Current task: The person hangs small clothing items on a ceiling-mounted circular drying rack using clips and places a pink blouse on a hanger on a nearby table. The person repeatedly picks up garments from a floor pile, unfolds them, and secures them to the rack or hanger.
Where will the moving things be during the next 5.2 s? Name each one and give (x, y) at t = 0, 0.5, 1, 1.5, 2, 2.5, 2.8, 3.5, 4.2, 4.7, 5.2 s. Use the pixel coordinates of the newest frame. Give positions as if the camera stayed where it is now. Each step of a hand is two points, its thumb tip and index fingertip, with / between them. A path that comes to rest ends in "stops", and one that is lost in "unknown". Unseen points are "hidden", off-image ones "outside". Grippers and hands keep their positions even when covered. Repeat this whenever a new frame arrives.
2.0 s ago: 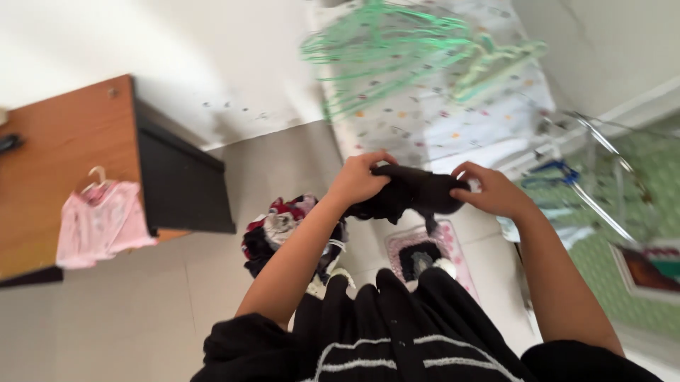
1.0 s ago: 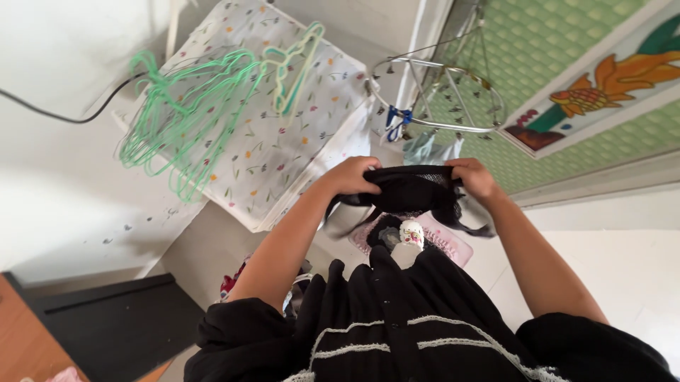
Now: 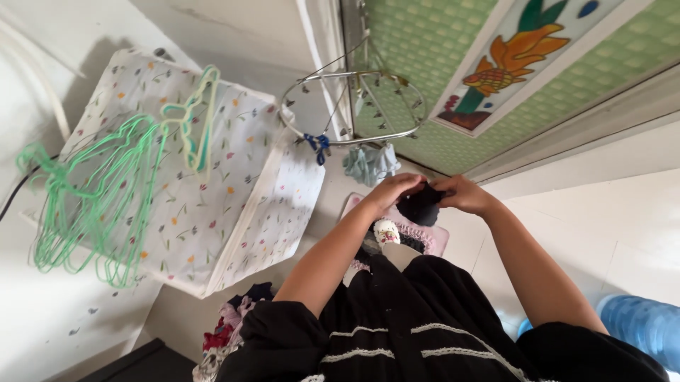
black bra: (420, 204) (433, 186) (408, 168) (404, 164) (410, 154) (409, 151) (404, 154) (378, 150) stops
light grey-beige underwear: (207, 367) (207, 367) (207, 367) (207, 367) (207, 367) (207, 367) (207, 367) (207, 367) (207, 367) (215, 332) (159, 355)
left hand: (422, 177)/(421, 179) (422, 178)/(423, 157) (410, 154)/(407, 162) (403, 165)/(387, 168) (406, 153)/(405, 146) (404, 151)/(402, 147) (397, 147)/(396, 143) (344, 193)/(342, 187) (225, 352)/(223, 349) (247, 354)/(244, 351) (213, 334)/(173, 331)
right hand: (439, 207)/(431, 199) (433, 176)/(436, 171) (413, 151)/(418, 144) (404, 152)/(406, 149) (408, 143)/(413, 148) (407, 136)/(413, 145) (401, 148)/(408, 150) (358, 183)/(357, 178) (237, 300)/(233, 301) (254, 325)/(255, 323) (186, 313)/(199, 309)

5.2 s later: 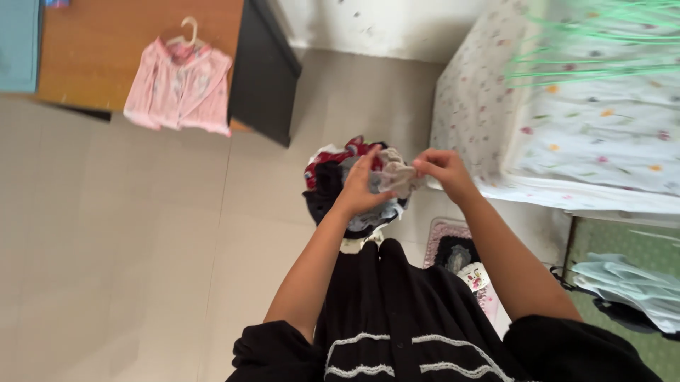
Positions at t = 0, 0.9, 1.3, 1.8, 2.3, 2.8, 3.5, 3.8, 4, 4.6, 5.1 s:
light grey-beige underwear: (395, 175) (654, 257) outside outside outside outside outside (627, 288) (595, 282) (620, 252) (633, 266)
left hand: (393, 195)/(377, 145) (629, 234)/(646, 212) outside (664, 341)/(658, 310) (637, 244)/(671, 228) (607, 255)/(621, 252) (669, 282)/outside (624, 255)/(641, 257) (611, 245)/(606, 240) (600, 233)/(606, 231) (612, 246)/(619, 238)
right hand: (415, 164)/(421, 176) outside (658, 286)/outside outside outside outside outside (619, 270)/(626, 267) (606, 261)/(607, 259) (618, 223)/(617, 227) (618, 229)/(603, 228)

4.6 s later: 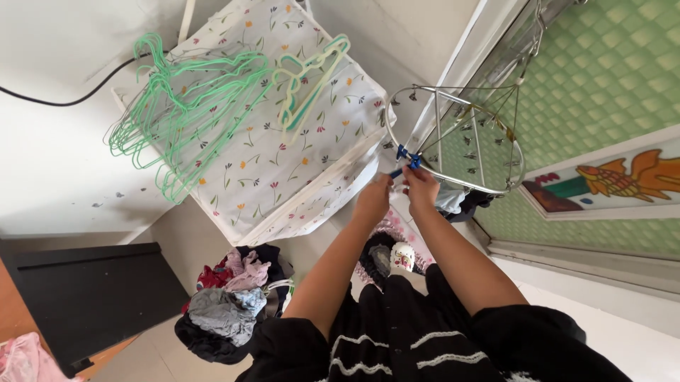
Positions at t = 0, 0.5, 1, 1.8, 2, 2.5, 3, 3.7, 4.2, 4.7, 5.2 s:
light grey-beige underwear: (397, 197) (405, 202) (401, 207) (406, 205) (403, 204) (384, 209) stops
black boyshort underwear: (197, 337) (197, 337) (197, 337) (197, 337) (197, 337) (197, 337) (197, 337) (197, 337) outside (183, 286) (285, 213)
left hand: (387, 190)/(391, 185) (397, 193)/(397, 185) (397, 196)/(394, 194) (401, 194)/(402, 193) (390, 200)/(391, 189) (282, 241)/(280, 233) (198, 341)/(196, 336) (198, 361)/(195, 359) outside (134, 322)/(113, 295) (199, 249)/(196, 226)
right hand: (403, 167)/(410, 167) (402, 173)/(402, 176) (406, 174)/(408, 175) (410, 186)/(410, 184) (416, 189)/(418, 184) (307, 225)/(310, 225) (235, 298)/(235, 298) (227, 347)/(221, 334) (191, 344)/(183, 325) (178, 263)/(173, 260) (299, 163)/(298, 160)

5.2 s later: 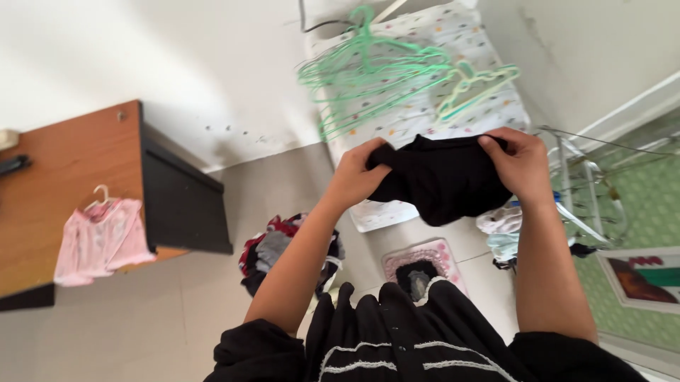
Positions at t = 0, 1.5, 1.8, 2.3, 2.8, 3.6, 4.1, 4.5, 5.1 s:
black boyshort underwear: (444, 177) (454, 173) (476, 175) (471, 212) (461, 214) (454, 192) (449, 190) (465, 202) (466, 190)
left hand: (387, 169)/(393, 151) (432, 150)/(422, 133) (502, 166)/(513, 121) (504, 187)/(508, 181) (450, 168)/(437, 163) (405, 160)/(430, 159) (407, 157)/(422, 140) (405, 156)/(417, 166) (398, 157)/(421, 152)
right hand: (483, 141)/(484, 138) (543, 150)/(547, 135) (521, 161)/(521, 140) (514, 198)/(527, 183) (495, 241)/(493, 237) (515, 227)/(522, 196) (508, 237)/(513, 189) (532, 213)/(544, 210) (557, 204)/(559, 196)

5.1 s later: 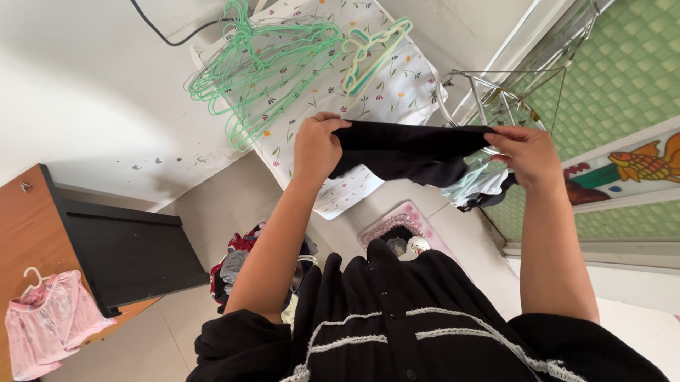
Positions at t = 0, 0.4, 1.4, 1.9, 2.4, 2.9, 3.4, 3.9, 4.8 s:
black boyshort underwear: (409, 152) (408, 161) (363, 179) (349, 195) (356, 185) (294, 210) (243, 195) (271, 197) (303, 179)
left hand: (327, 142)/(347, 130) (335, 153)/(333, 141) (375, 193)/(373, 194) (279, 204)/(280, 184) (313, 226)/(296, 223) (216, 212)/(210, 228) (163, 225)/(162, 226) (181, 216)/(183, 209) (229, 207)/(226, 206)
right hand: (492, 140)/(492, 131) (488, 129)/(479, 130) (396, 187)/(396, 183) (427, 201)/(417, 191) (420, 188)/(420, 159) (358, 163)/(356, 158) (317, 169)/(319, 163) (342, 144)/(324, 119) (354, 162)/(373, 169)

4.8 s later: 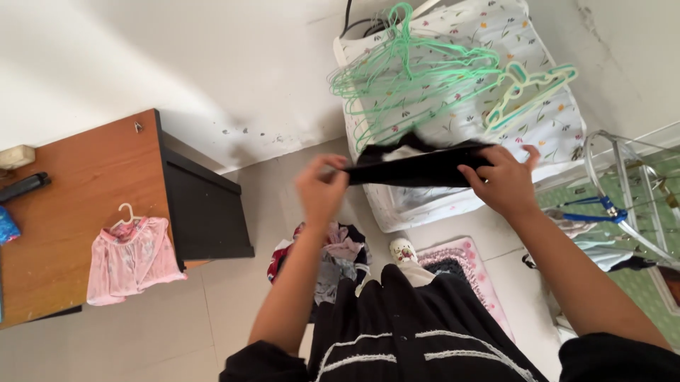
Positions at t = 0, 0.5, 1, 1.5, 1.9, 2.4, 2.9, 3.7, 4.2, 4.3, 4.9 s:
black boyshort underwear: (416, 167) (374, 183) (380, 165) (379, 175) (381, 177) (384, 181) (383, 182) (383, 180) (380, 173) (379, 174) (377, 182)
bunch of green and grey wire hangers: (409, 80) (409, 80) (409, 80) (401, 89) (401, 95) (401, 104) (400, 104) (397, 103) (394, 100) (394, 99) (394, 88)
left hand: (341, 172)/(343, 170) (358, 144)/(365, 135) (377, 102)/(374, 95) (390, 110)/(388, 111) (390, 115)/(391, 114) (390, 114)/(389, 113) (387, 113)/(387, 112) (387, 109)/(384, 107) (374, 102)/(374, 103) (379, 101)/(375, 101) (390, 132)/(359, 87)
right hand: (465, 165)/(481, 178) (436, 121)/(434, 114) (434, 74)/(429, 71) (432, 70)/(429, 71) (427, 67)/(425, 74) (421, 69)/(420, 64) (434, 49)/(428, 44) (409, 71)/(403, 59) (423, 121)/(418, 78) (421, 119)/(418, 84) (423, 108)/(413, 80)

